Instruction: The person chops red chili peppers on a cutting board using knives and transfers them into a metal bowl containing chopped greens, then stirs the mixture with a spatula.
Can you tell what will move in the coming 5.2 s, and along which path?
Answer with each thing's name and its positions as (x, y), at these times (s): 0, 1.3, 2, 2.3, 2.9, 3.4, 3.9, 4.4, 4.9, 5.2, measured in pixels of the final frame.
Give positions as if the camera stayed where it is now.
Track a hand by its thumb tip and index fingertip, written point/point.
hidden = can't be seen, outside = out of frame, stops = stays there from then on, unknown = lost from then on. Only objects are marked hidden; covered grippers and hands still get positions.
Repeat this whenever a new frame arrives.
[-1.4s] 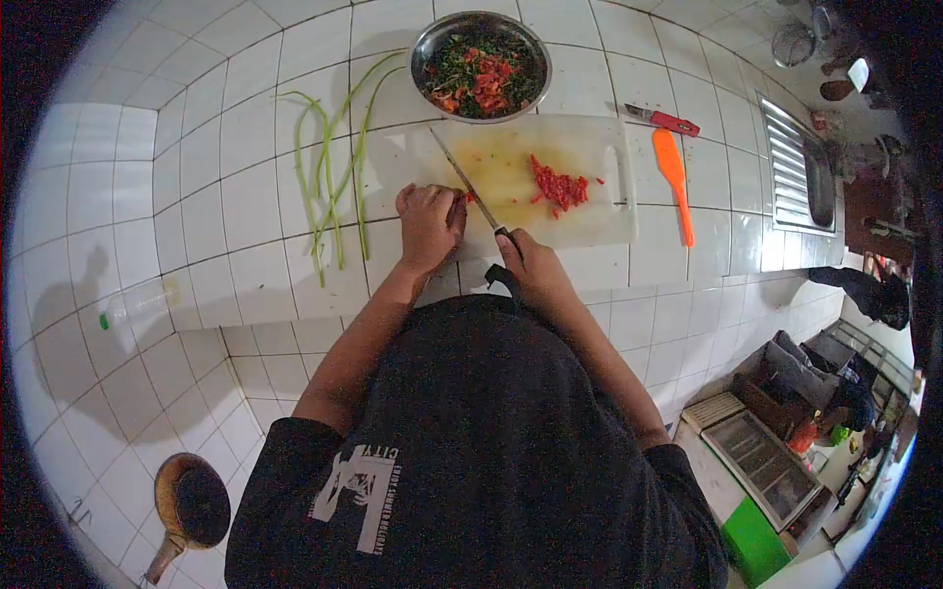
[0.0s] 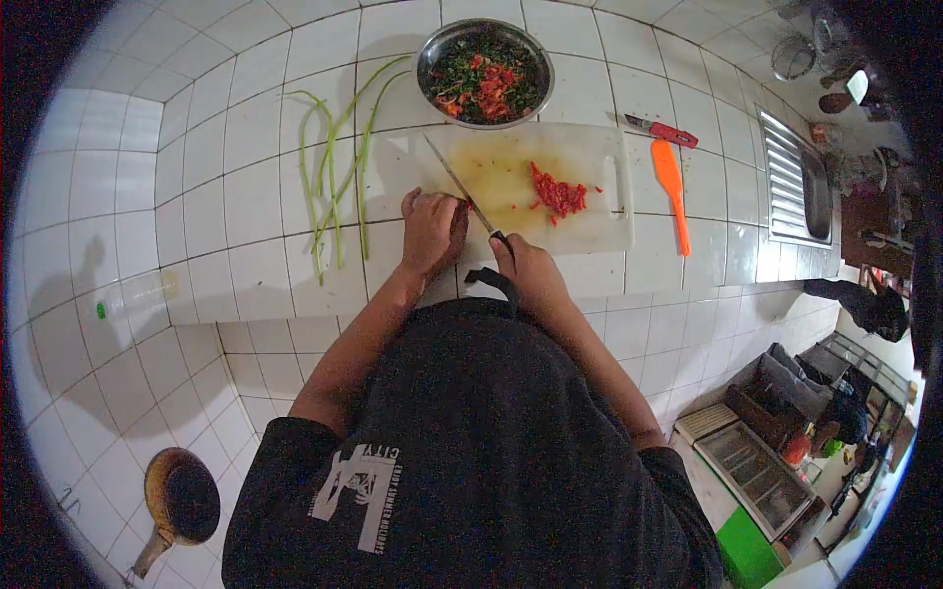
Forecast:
large black-handled kitchen knife: (474, 206) (496, 198) (475, 205) (476, 203) (477, 204) (486, 210) (477, 206) (475, 206) (474, 205) (508, 197)
right hand: (494, 244)/(509, 253) (506, 235)/(523, 243) (492, 241)/(508, 252) (492, 242)/(509, 250) (487, 237)/(507, 246) (499, 248)/(519, 258) (492, 243)/(509, 253) (488, 244)/(507, 251) (483, 239)/(506, 244) (514, 243)/(531, 249)

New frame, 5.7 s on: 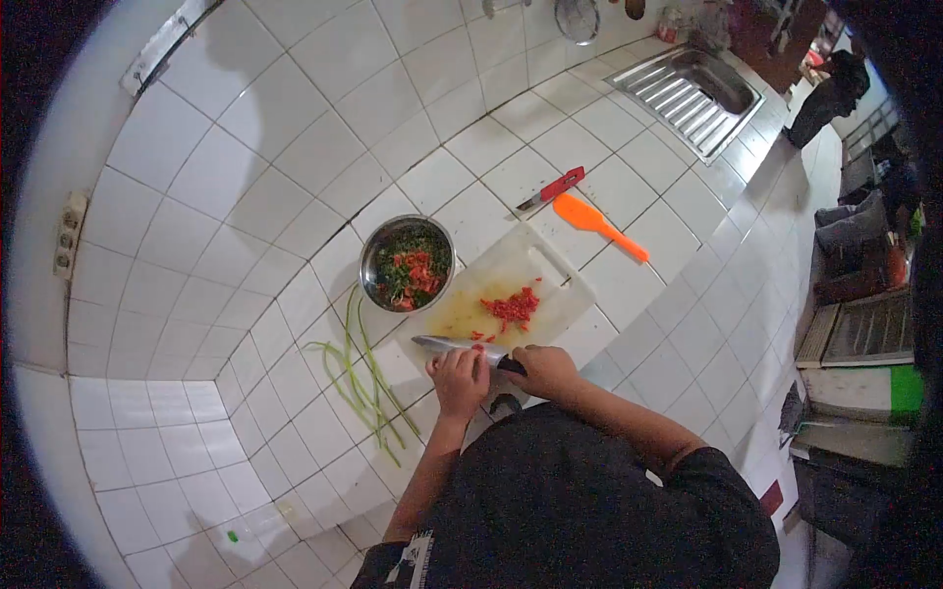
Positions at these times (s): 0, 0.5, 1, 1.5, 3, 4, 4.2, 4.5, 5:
large black-handled kitchen knife: (474, 352) (485, 354) (468, 372) stops
orange spatula: (598, 225) (598, 225) (598, 225) (605, 248) (584, 279) (588, 232) (589, 232) (589, 230) (562, 269)
left hand: (482, 357)/(477, 354) (448, 355)/(443, 371) (436, 357)/(448, 369) (436, 358)/(447, 371) (429, 354)/(423, 364) (466, 347)/(459, 341) (466, 345)/(461, 341) (476, 334)/(470, 331) (483, 332)/(479, 332)
right hand: (510, 376)/(521, 362) (523, 382)/(532, 369) (587, 265)/(589, 244) (621, 294)/(624, 286) (609, 309)/(612, 307) (619, 197)/(622, 198) (605, 188)/(609, 193) (610, 190)/(612, 197) (575, 230)/(577, 236)

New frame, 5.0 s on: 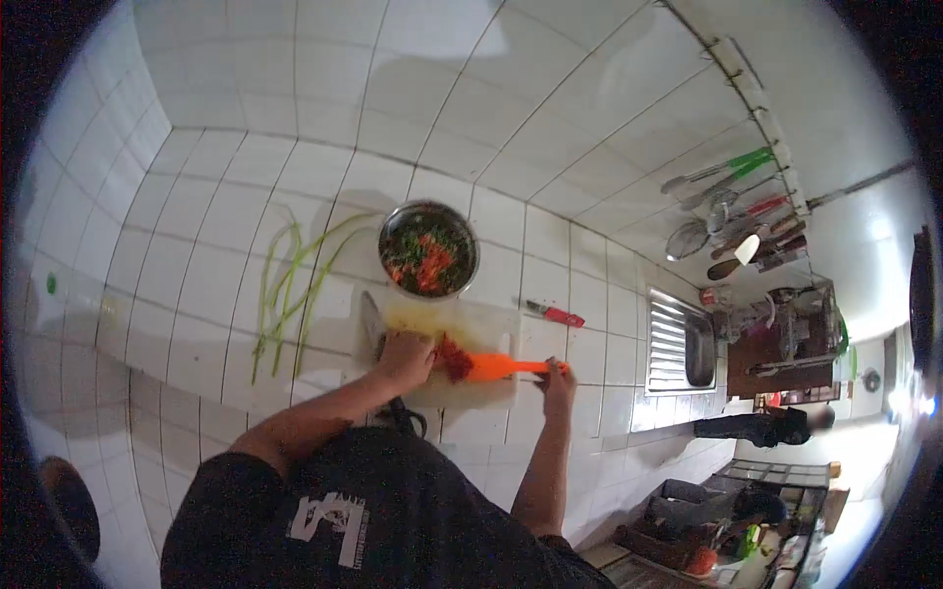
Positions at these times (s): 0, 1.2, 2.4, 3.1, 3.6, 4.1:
orange spatula: (508, 367) (477, 259) (510, 375) (532, 312) (510, 294) (515, 405)
chopped red chili pieces: (454, 359) (436, 248) (432, 257) stops
left hand: (430, 357)/(425, 353) (381, 357)/(373, 351) (432, 349)/(430, 339) (385, 371)/(382, 366) (406, 383)/(405, 376) (419, 369)/(419, 360)
right hand: (553, 358)/(547, 361) (517, 266)/(516, 263) (559, 388)/(550, 389) (584, 348)/(571, 345) (552, 315)/(546, 311) (565, 411)/(558, 410)

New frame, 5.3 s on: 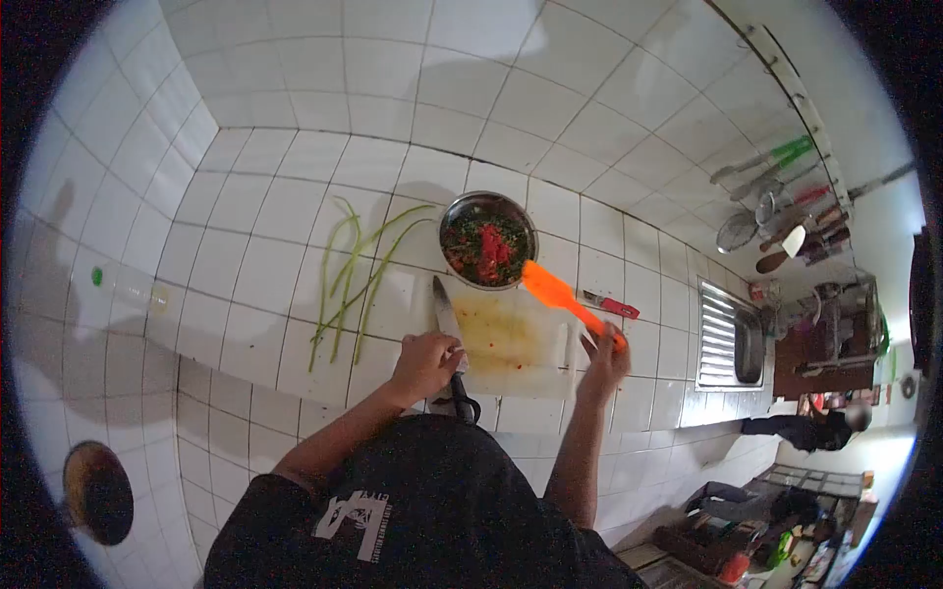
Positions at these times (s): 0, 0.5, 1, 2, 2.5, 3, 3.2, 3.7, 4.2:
orange spatula: (567, 300) (550, 385) (559, 283) (494, 254) (472, 269) (477, 281) (475, 276) (512, 243) (495, 249)
left hand: (460, 356)/(457, 350) (491, 351)/(491, 347) (483, 287)/(483, 276) (450, 249)/(443, 225) (443, 253)/(425, 231) (444, 268)/(426, 243) (442, 265)/(424, 242) (441, 262)/(422, 240) (446, 259)/(432, 231)
right hand: (612, 329)/(605, 323) (600, 400)/(591, 399) (611, 310)/(602, 307) (515, 268)/(519, 261) (483, 289)/(485, 281) (495, 302)/(496, 293) (482, 291)/(484, 283) (524, 248)/(529, 245) (503, 250)/(508, 247)

